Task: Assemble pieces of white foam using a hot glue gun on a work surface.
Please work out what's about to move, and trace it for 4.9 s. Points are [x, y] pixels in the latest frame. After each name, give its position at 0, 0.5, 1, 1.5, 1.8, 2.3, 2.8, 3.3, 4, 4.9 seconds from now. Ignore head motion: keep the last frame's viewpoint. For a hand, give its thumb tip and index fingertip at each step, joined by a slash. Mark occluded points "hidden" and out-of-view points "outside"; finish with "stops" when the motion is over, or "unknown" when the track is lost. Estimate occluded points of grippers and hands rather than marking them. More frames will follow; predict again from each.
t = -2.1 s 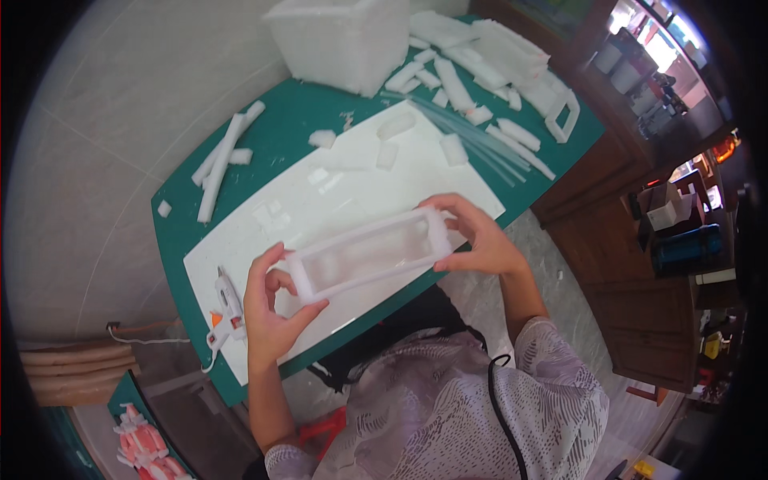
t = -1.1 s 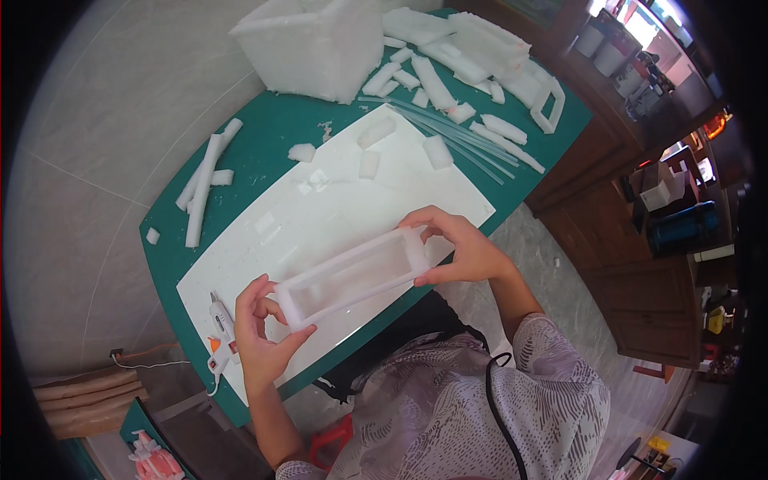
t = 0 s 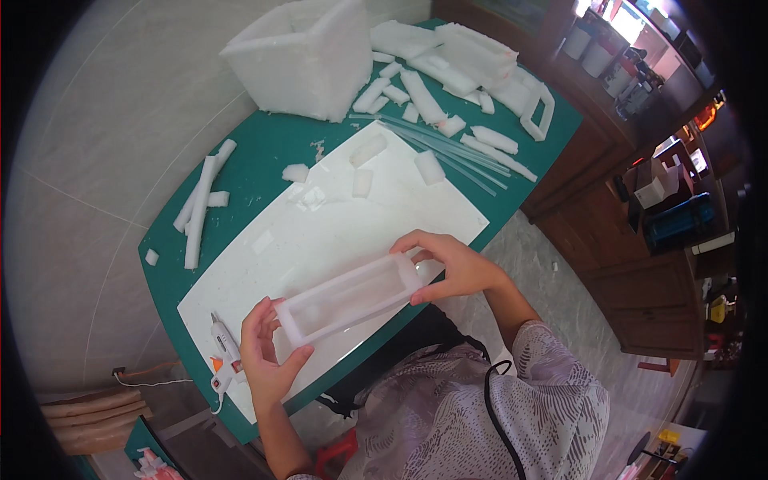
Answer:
rectangular white foam frame: [349, 300] [349, 300] [350, 300] [346, 302] [361, 296] [485, 172] [549, 164] [633, 179] [488, 19] [475, 38]
left hand: [313, 348]/[265, 298] [311, 348]/[268, 302] [312, 348]/[267, 303] [309, 354]/[263, 310] [318, 362]/[258, 303] [296, 343]/[267, 306] [306, 347]/[287, 308] [328, 358]/[310, 320] [344, 378]/[325, 348] [330, 382]/[311, 355]
right hand: [413, 303]/[395, 254] [412, 301]/[393, 254] [413, 300]/[395, 255] [412, 303]/[393, 258] [427, 290]/[406, 246] [555, 198]/[532, 164] [601, 193]/[579, 172] [653, 212]/[642, 204] [518, 37]/[534, 35] [529, 59]/[548, 50]

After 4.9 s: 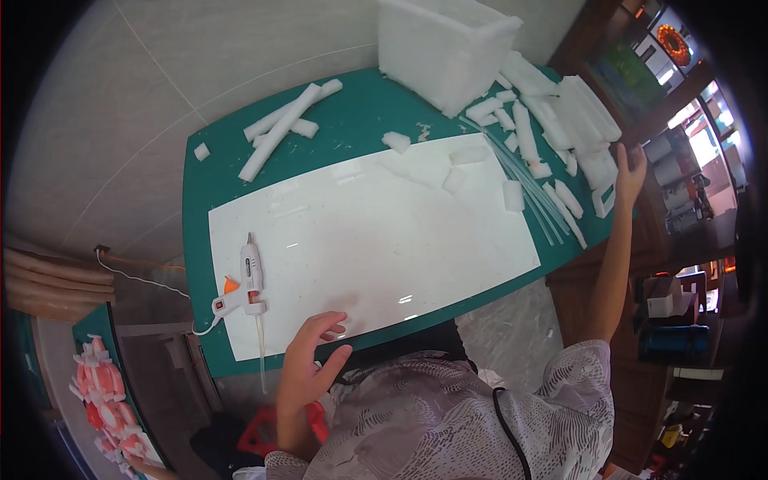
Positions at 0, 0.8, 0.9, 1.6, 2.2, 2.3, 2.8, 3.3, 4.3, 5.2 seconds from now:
long white foam strip: [277, 131] [277, 131] [277, 131] [286, 111] [295, 97] [284, 94] [382, 248] [364, 247] [376, 276] [375, 286]
long white foam strip: [289, 110] [289, 110] [289, 110] [287, 100] [293, 90] [280, 88] [383, 235] [368, 228] [368, 221] [368, 221]
left hand: [347, 351]/[342, 317] [250, 235]/[245, 213] [252, 217]/[246, 191] [262, 118]/[265, 95] [274, 116]/[273, 90] [268, 114]/[268, 87] [336, 260]/[352, 219] [303, 275]/[310, 222] [316, 313]/[324, 274] [310, 317]/[318, 283]
right hand: [618, 145]/[635, 144] [544, 228]/[558, 211] [539, 231]/[553, 213] [507, 256]/[521, 237] [508, 259]/[521, 241] [505, 257]/[519, 240] [429, 252]/[430, 216] [426, 239]/[429, 198] [439, 276]/[439, 256] [433, 281]/[435, 272]

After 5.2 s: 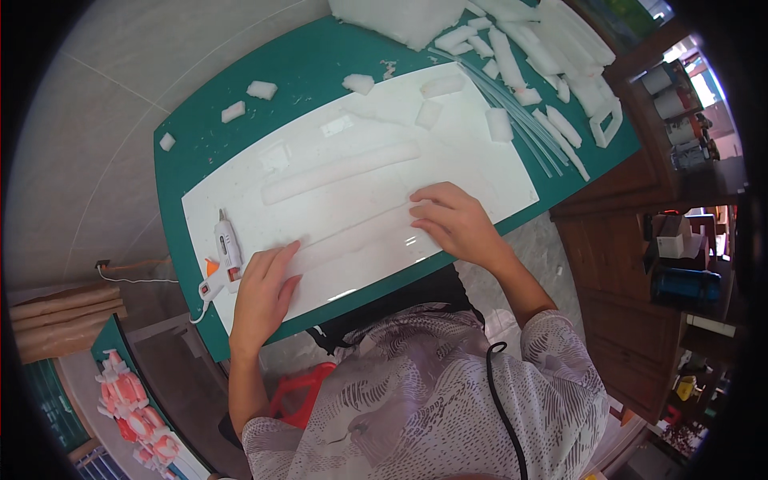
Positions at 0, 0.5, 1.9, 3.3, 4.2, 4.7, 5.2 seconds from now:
long white foam strip: [355, 240] [350, 231] stops
white hot glue gun: [228, 251] [228, 251] [222, 255] [215, 280] [238, 292] stops
small white foam block: [428, 114] [428, 114] [428, 114] [445, 108] [440, 107] hidden hidden
left hand: [294, 282]/[295, 245] [217, 297]/[207, 262] [213, 290]/[199, 256] [233, 293]/[218, 272] [252, 311]/[242, 287] stops
right hand: [418, 226]/[419, 216] [424, 222]/[409, 193] [534, 89]/[537, 72] [449, 119]/[440, 100] [454, 119]/[443, 99] [380, 237]/[352, 221] [381, 245]/[350, 240]

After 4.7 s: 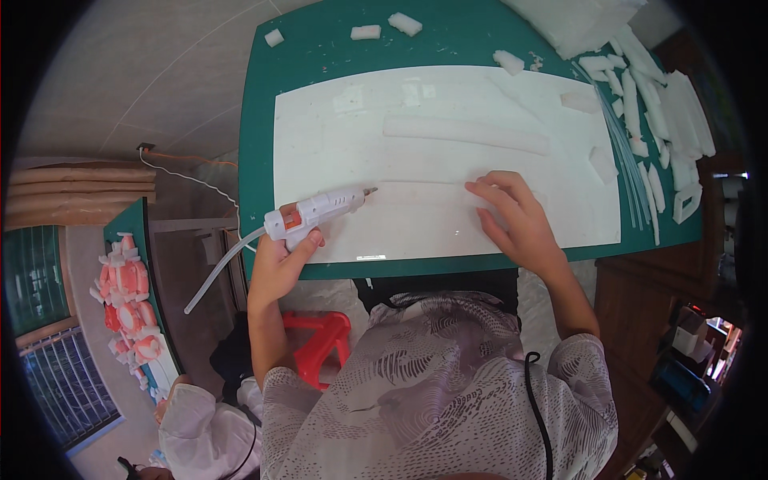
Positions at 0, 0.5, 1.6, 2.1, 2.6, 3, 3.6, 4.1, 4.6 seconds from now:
white hot glue gun: [316, 210] [317, 211] [315, 209] [317, 183] [326, 184] [325, 175] stops
small white foam block: hidden hidden hidden [490, 192] [484, 183] [471, 185] [424, 221] [359, 194] [365, 193]
left hand: [316, 236]/[313, 211] [317, 236]/[311, 213] [317, 234]/[309, 210] [316, 208]/[298, 176] [305, 225]/[304, 182] [294, 232]/[288, 194] [415, 243]/[413, 209] [367, 208]/[361, 171] [369, 208]/[370, 176]
right hand: [487, 215]/[473, 188] [482, 222]/[461, 205] [482, 220]/[461, 205] [493, 203]/[482, 177] [496, 188]/[485, 159] [482, 188]/[467, 167] [418, 240]/[430, 222] [462, 217]/[457, 197] [466, 219]/[455, 204]

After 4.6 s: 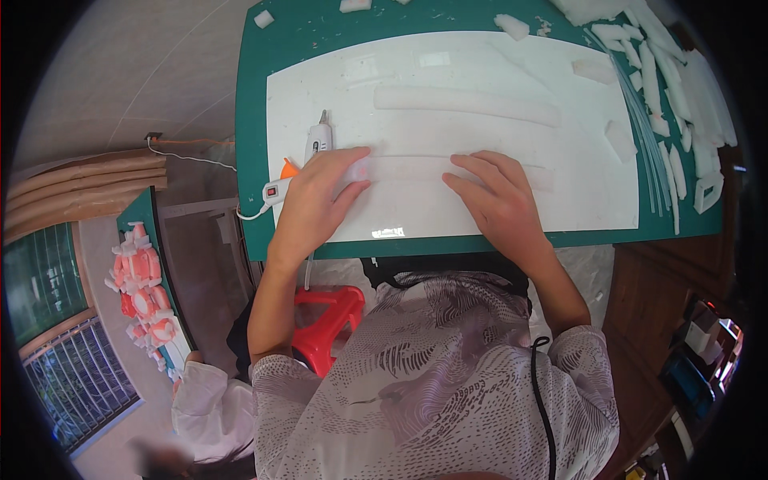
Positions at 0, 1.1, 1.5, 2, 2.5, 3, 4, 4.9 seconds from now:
small white foam block: [355, 5] [355, 5] [355, 5] [355, 5] [355, 5] [355, 5] [355, 5] [561, 70]
left hand: [364, 185]/[363, 151] [360, 182]/[353, 144] [364, 182]/[361, 144] [365, 189]/[364, 136] [342, 194]/[334, 139] [316, 196]/[302, 144] [281, 197]/[268, 187] [281, 198]/[292, 158]
right hand: [469, 195]/[455, 179] [472, 199]/[455, 180] [470, 197]/[454, 180] [469, 196]/[454, 179] [453, 201]/[444, 182] [548, 172]/[553, 157] [526, 68]/[516, 36] [539, 81]/[548, 61]

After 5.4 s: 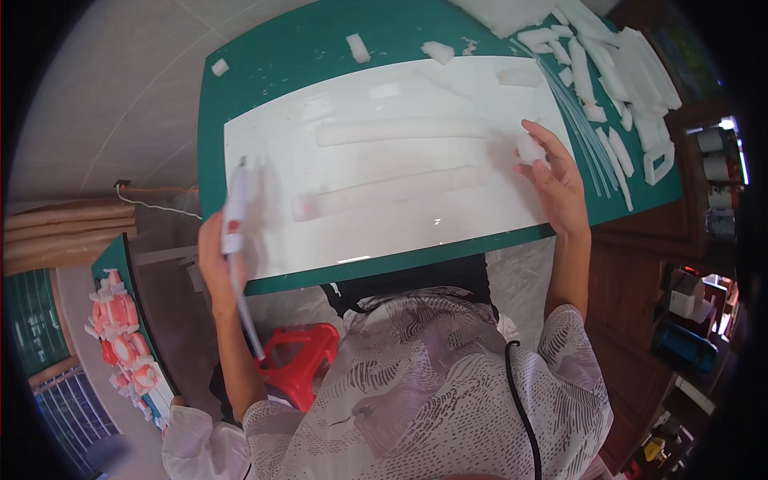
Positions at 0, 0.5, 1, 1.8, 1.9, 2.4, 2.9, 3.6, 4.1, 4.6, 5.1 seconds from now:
white hot glue gun: [235, 209] [225, 278] [365, 246] [364, 240] [364, 241] [364, 246] [325, 263] [235, 212] [250, 198] stops
small white foam block: [530, 150] [483, 177] [471, 180] [438, 200] [438, 199] [438, 197] [446, 191] [484, 182] [469, 177] [455, 182] [453, 183]
left hand: [230, 239]/[228, 211] [246, 304]/[236, 265] [360, 273]/[361, 259] [362, 264]/[363, 253] [361, 264]/[364, 253] [359, 270]/[360, 260] [323, 289]/[317, 257] [238, 234]/[223, 215] [241, 236]/[229, 205] stops
right hand: [530, 163]/[528, 132] [479, 188]/[473, 161] [469, 192]/[463, 165] [442, 211]/[436, 180] [440, 211]/[435, 181] [442, 207]/[435, 179] [444, 209]/[439, 179] [483, 194]/[485, 161] [476, 189]/[480, 160] [461, 196]/[460, 172] [458, 197]/[458, 176]

